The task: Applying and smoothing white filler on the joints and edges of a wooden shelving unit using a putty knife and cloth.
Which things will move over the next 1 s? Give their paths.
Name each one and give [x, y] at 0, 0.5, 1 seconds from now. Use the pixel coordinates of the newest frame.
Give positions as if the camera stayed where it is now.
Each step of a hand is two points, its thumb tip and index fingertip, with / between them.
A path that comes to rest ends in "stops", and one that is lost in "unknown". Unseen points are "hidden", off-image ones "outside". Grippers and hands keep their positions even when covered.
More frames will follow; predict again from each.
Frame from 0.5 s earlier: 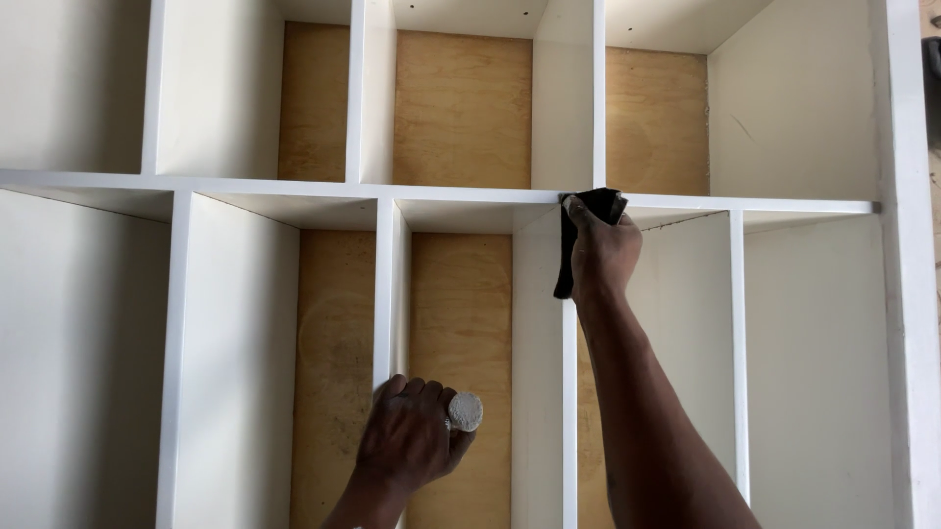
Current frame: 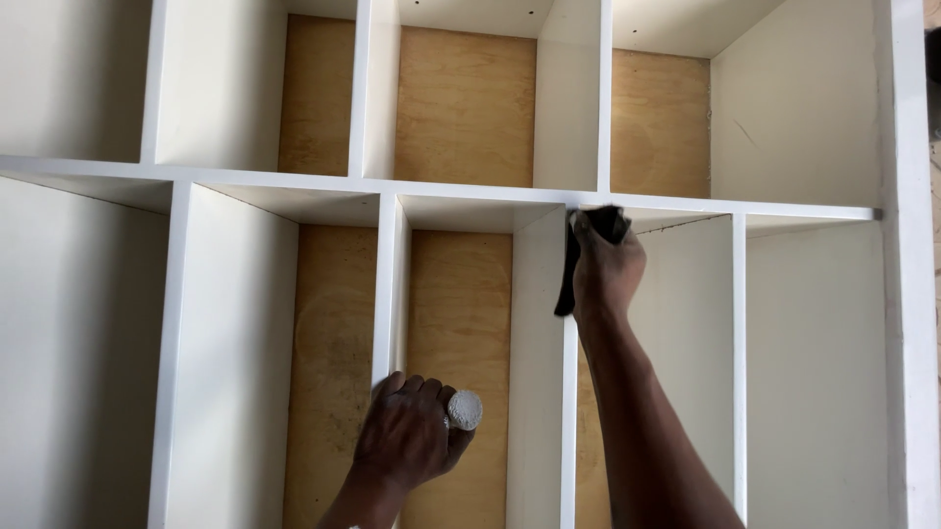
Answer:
black cloth: [588, 241] [586, 287] [585, 313]
right hand: [577, 224]/[582, 239] [575, 264]/[580, 270] [574, 278]/[580, 298]

